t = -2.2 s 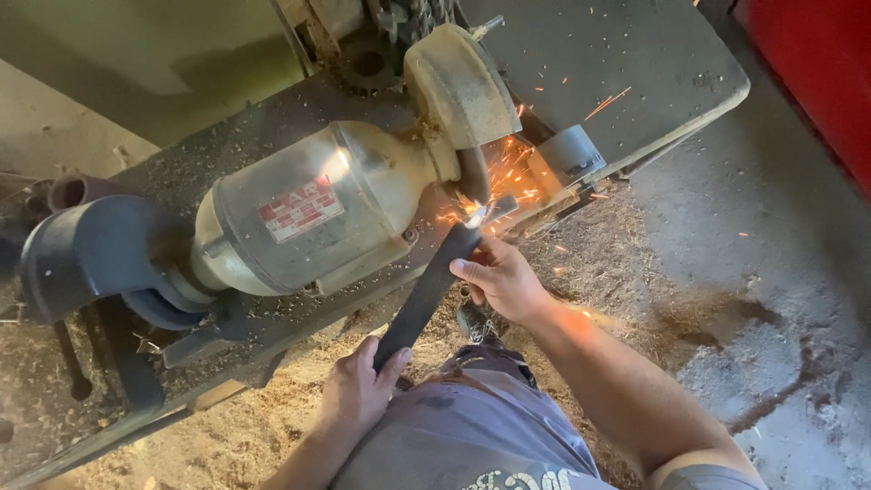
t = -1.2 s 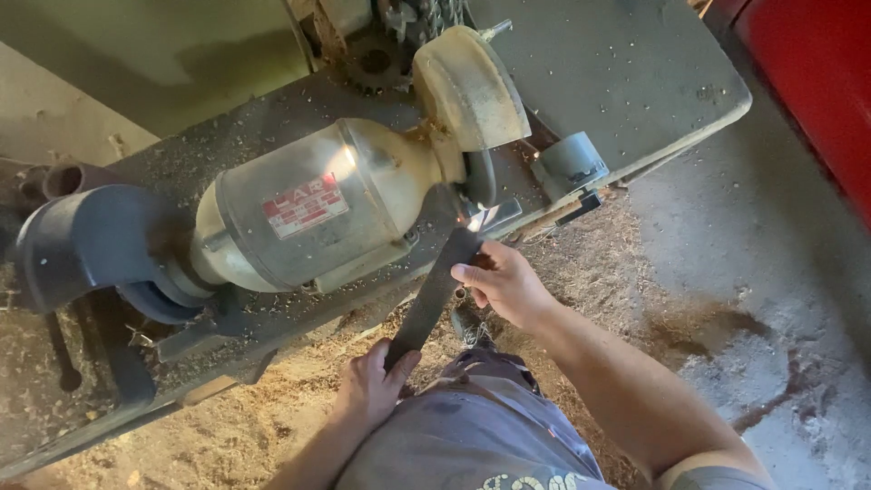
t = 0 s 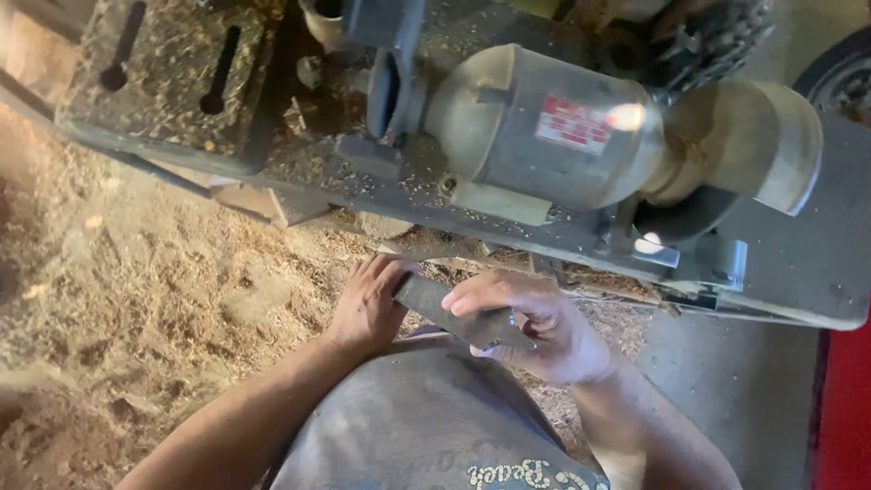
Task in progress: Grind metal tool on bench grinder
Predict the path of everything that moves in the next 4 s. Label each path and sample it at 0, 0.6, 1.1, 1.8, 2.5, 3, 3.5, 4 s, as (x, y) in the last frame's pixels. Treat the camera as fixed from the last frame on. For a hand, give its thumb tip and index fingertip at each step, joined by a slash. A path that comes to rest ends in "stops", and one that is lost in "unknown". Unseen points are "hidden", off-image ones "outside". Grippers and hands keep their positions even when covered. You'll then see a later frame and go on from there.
flat dark metal file: (456, 312) (374, 309) (244, 363) (158, 375) (380, 400) (557, 438) outside outside
left hand: (400, 297)/(417, 270) (348, 300)/(351, 274) (282, 334)/(282, 309) (236, 378)/(217, 365) (374, 405)/(352, 374) (501, 466)/(486, 449) outside outside
right hand: (472, 347)/(455, 314) (343, 368)/(327, 297) (153, 453)/(126, 388) (26, 462)/(12, 390) outside/(329, 403) (609, 459)/(593, 423) outside outside

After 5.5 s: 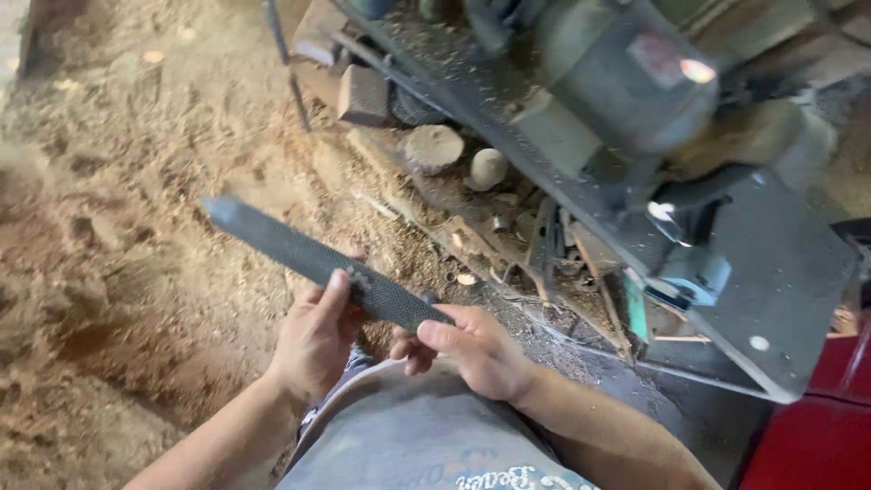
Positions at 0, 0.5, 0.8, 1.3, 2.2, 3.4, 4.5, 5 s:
flat dark metal file: (331, 269) (523, 321) (623, 333) (698, 301) (684, 254) stops
left hand: (342, 275)/(364, 261) (506, 360)/(489, 322) (545, 352)/(547, 308) (651, 317)/(645, 312) (653, 295)/(644, 296) (658, 285)/(646, 288) (647, 289)/(644, 298) (654, 289)/(646, 301)
right hand: (422, 329)/(396, 339) (621, 334)/(601, 357) (732, 336)/(716, 359) (773, 299)/(735, 308) (741, 238)/(718, 256) (733, 236)/(712, 246) (728, 229)/(704, 244) (736, 232)/(718, 248)

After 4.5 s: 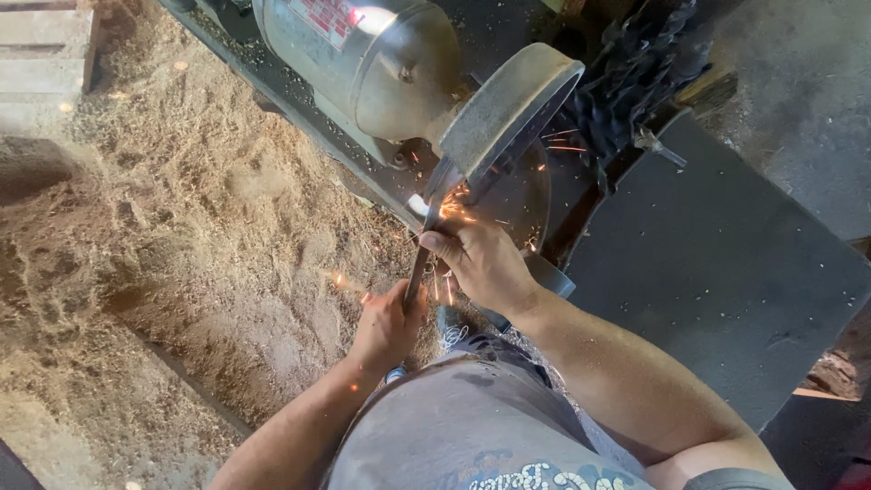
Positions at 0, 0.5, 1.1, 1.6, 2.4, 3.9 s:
flat dark metal file: (425, 245) (423, 251) (423, 250) (423, 246) (422, 249) (359, 379)
left hand: (416, 297)/(419, 308) (422, 297)/(418, 311) (425, 302)/(422, 311) (427, 299)/(422, 307) (418, 299)/(415, 313) (336, 393)/(321, 373)
right hand: (424, 226)/(423, 245) (421, 230)/(430, 252) (421, 233)/(427, 253) (419, 233)/(426, 251) (421, 228)/(428, 250) (355, 411)/(359, 432)

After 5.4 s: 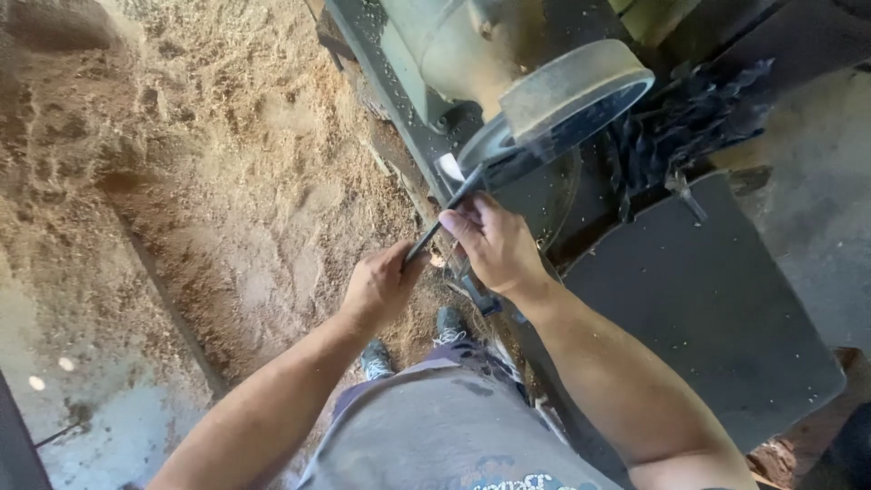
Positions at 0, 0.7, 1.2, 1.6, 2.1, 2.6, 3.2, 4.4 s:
right hand: (443, 211)/(454, 224) (444, 202)/(452, 218) (446, 201)/(450, 210) (448, 194)/(448, 207) (447, 199)/(450, 212) stops

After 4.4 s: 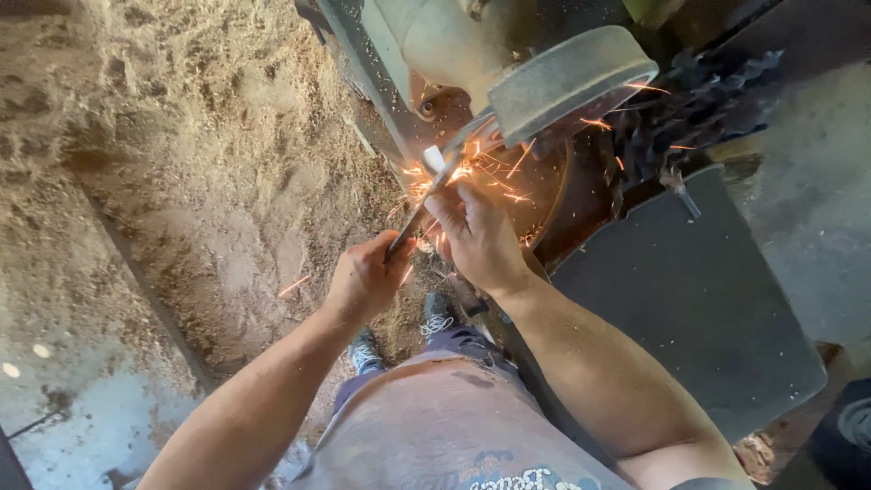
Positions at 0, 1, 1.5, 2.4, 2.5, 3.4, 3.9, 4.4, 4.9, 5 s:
flat dark metal file: (426, 203) (193, 444) (200, 377) (378, 257) (400, 241) (416, 212) stops
left hand: (408, 248)/(404, 255) (167, 477)/outside (175, 424)/(211, 426) (343, 318)/(335, 324) (361, 294)/(351, 305) (386, 273)/(384, 279) (386, 270)/(387, 270) (387, 262)/(386, 266) stops
right hand: (428, 195)/(434, 215) (206, 448)/(213, 404) (182, 375)/(209, 384) (387, 267)/(392, 282) (409, 240)/(411, 267) (431, 207)/(440, 241) (431, 205)/(437, 237) (427, 199)/(439, 241) (423, 202)/(438, 246) (424, 198)/(438, 250)

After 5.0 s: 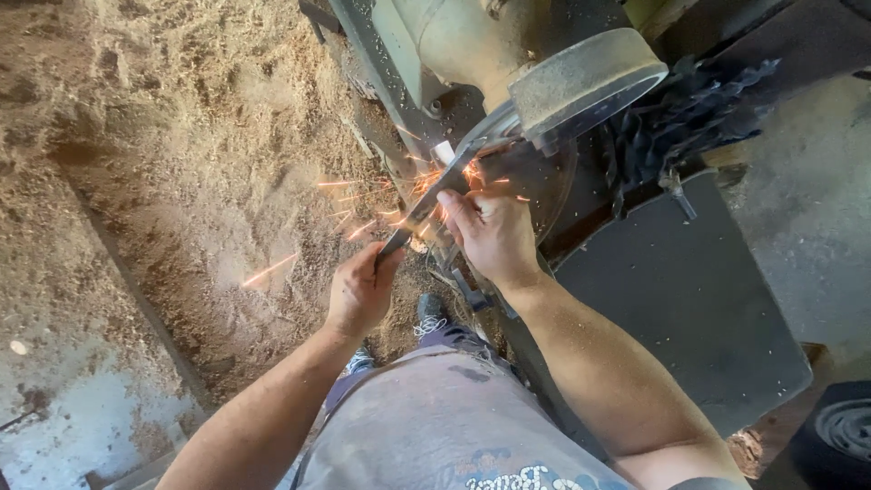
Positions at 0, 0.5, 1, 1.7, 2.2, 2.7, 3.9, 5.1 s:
flat dark metal file: (426, 201) (429, 199) (433, 196) (429, 198) (435, 195) (431, 196) (429, 199) (289, 361)
left hand: (397, 254)/(396, 256) (401, 254)/(402, 256) (409, 248)/(406, 257) (403, 251)/(402, 254) (405, 247)/(393, 264) (400, 249)/(396, 248) (404, 251)/(401, 259) (243, 365)/(225, 333)
right hand: (442, 190)/(453, 241) (442, 191)/(454, 233) (447, 188)/(451, 227) (442, 190)/(452, 231) (450, 188)/(454, 226) (449, 187)/(453, 225) (448, 186)/(452, 224) (276, 394)/(263, 343)

